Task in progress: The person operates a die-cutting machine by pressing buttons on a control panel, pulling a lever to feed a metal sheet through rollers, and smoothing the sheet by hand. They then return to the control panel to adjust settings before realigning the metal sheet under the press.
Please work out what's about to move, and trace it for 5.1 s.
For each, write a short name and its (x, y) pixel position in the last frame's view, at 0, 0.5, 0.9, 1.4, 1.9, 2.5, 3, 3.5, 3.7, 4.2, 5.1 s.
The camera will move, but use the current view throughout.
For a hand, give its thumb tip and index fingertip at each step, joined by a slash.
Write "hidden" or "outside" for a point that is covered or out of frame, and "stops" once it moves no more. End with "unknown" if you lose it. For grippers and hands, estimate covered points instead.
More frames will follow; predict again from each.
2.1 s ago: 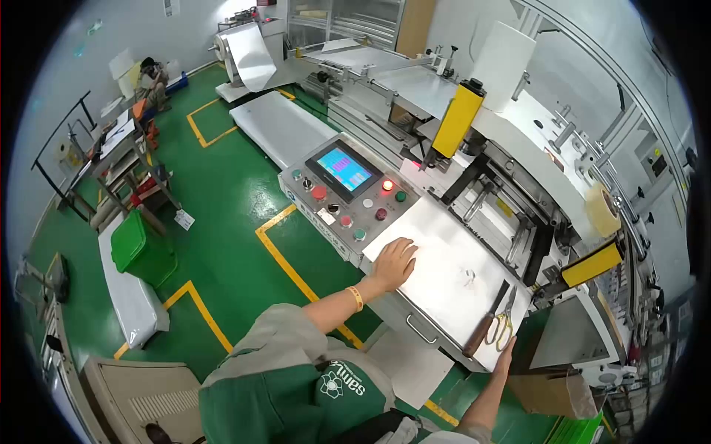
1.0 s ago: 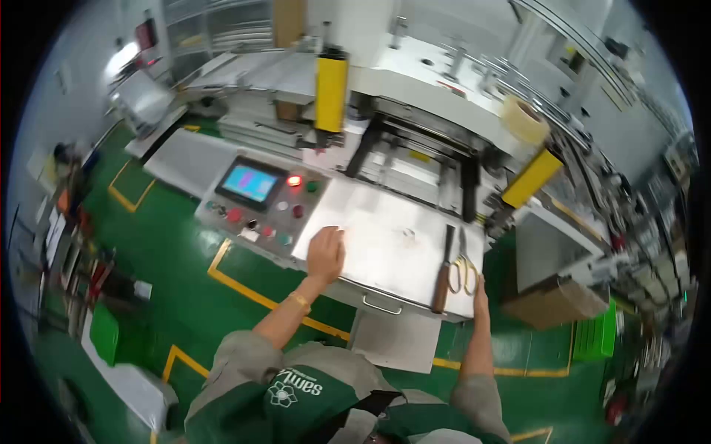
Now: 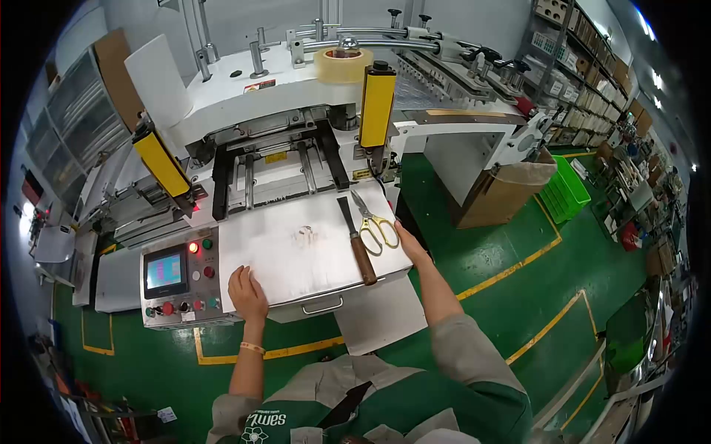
left hand: (252, 279)/(247, 268) (251, 279)/(247, 269) (252, 279)/(247, 268) (250, 279)/(246, 270) (239, 297)/(234, 288) (128, 378)/(125, 371) (76, 320)/(76, 317) (68, 208)/(70, 204) (85, 175)/(88, 171) (97, 161)/(100, 161) (100, 159)/(102, 159)
right hand: (396, 222)/(391, 226) (396, 222)/(390, 230) (396, 221)/(392, 229) (395, 223)/(392, 231) (420, 225)/(432, 218) (150, 303)/(149, 296) (83, 259)/(81, 255) (72, 214)/(73, 212) (78, 210)/(80, 208) (84, 209)/(85, 208) (87, 211)/(88, 210)

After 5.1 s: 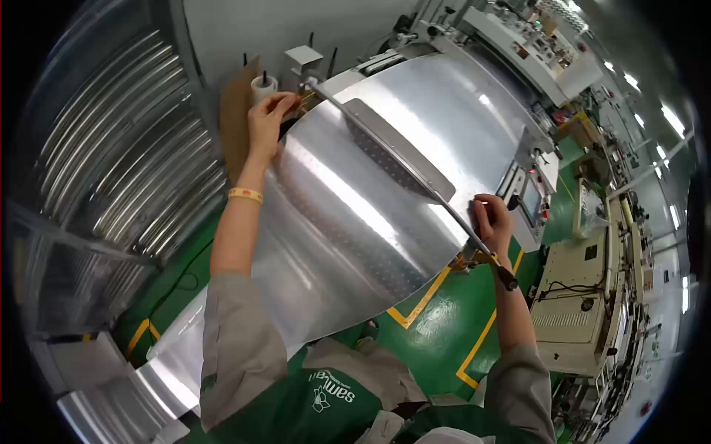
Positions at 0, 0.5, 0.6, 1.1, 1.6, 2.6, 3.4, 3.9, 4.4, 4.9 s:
left hand: (289, 96)/(293, 96) (296, 101)/(299, 100) (292, 103)/(292, 98) (294, 108)/(293, 104) (306, 121)/(300, 107) (307, 124)/(301, 110) (303, 106)/(302, 104) (293, 110)/(291, 103) (440, 312)/(444, 299) (461, 270)/(461, 258)
right hand: (476, 205)/(477, 201) (431, 191)/(427, 173) (364, 217)/(360, 182) (349, 237)/(351, 194) (355, 229)/(354, 196) (427, 145)/(443, 123) (293, 100)/(298, 98) (290, 97)/(297, 81) (476, 274)/(481, 272) (478, 268)/(484, 265)

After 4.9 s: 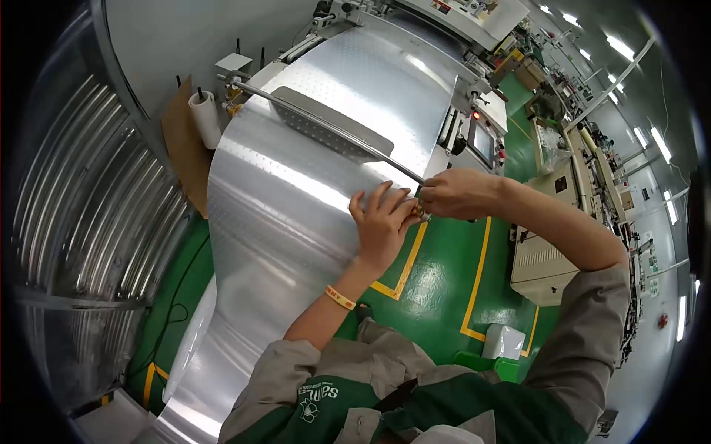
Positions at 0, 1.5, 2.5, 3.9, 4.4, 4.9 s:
left hand: (417, 216)/(413, 203) (414, 216)/(413, 203) (459, 318)/(453, 302) (475, 180)/(463, 186) (475, 182)/(466, 182) (477, 179)/(468, 180)
right hand: (433, 209)/(439, 204) (433, 212)/(437, 205) (539, 200)/(545, 189) (504, 147)/(501, 144) (500, 149)/(496, 144) (505, 139)/(501, 134)

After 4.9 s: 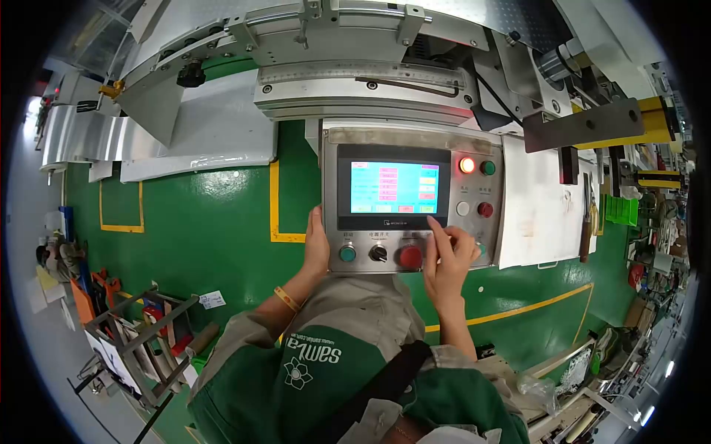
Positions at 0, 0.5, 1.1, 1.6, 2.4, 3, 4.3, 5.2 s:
long shiny metal sheet: (211, 13) (211, 13) (211, 13) (211, 13) (211, 13) (211, 13) (211, 13) outside
left hand: (312, 210)/(327, 205) (311, 210)/(324, 205) (311, 210)/(325, 205) (314, 212)/(321, 207) (310, 212)/(316, 208) (311, 210)/(323, 203) outside outside
right hand: (430, 239)/(432, 220) (555, 247)/(552, 245) (547, 233)/(540, 234) stops

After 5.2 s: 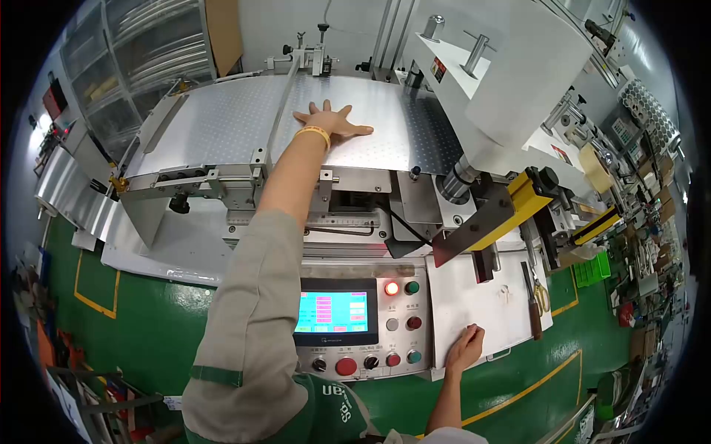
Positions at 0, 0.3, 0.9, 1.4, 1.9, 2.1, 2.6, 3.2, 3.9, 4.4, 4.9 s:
long shiny metal sheet: (233, 122) (230, 125) (206, 126) (196, 130) (214, 118) (225, 114) (238, 118) (259, 117) (226, 113) (215, 114) (529, 154)
left hand: (371, 134)/(347, 108) (366, 133)/(341, 107) (356, 48)/(347, 44) (206, 139)/(193, 122) (312, 125)/(327, 101) (323, 123)/(344, 105) (323, 123)/(343, 103) (325, 123)/(343, 104) (272, 115)/(289, 98) (227, 125)/(249, 102) (215, 106)/(218, 90)
right hand: (475, 326)/(470, 329) (475, 326)/(470, 330) (474, 327)/(470, 330) (474, 328)/(472, 330) (377, 319)/(375, 317) (315, 259)/(321, 261) (353, 110)/(381, 104) (376, 113)/(407, 112) (300, 129)/(324, 120) (314, 139)/(326, 146) outside

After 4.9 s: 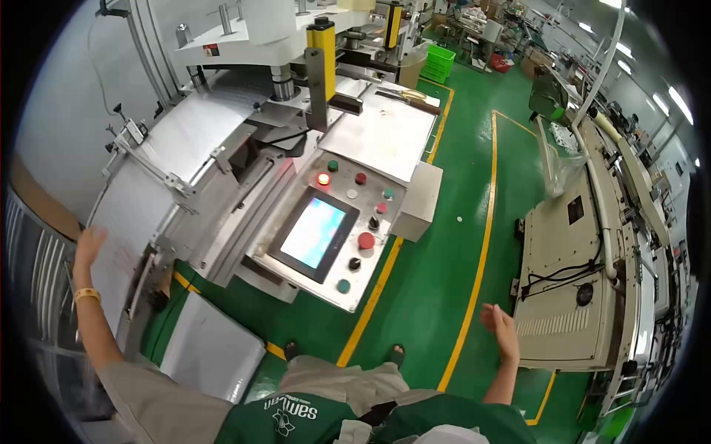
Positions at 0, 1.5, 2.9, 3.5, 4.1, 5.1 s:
long shiny metal sheet: (133, 205) (133, 205) (133, 205) (133, 205) (373, 19) (368, 26)
black-handled roller lever: hidden hidden (425, 13) (417, 25) stops
left hand: (104, 234)/(95, 226) (500, 94)/(496, 91) (407, 20)/(401, 18) stops
right hand: (496, 309)/(484, 309) (526, 131)/(524, 133) outside/(427, 5) (419, 24)/(414, 22) (389, 14)/(383, 13) (383, 19)/(376, 17)

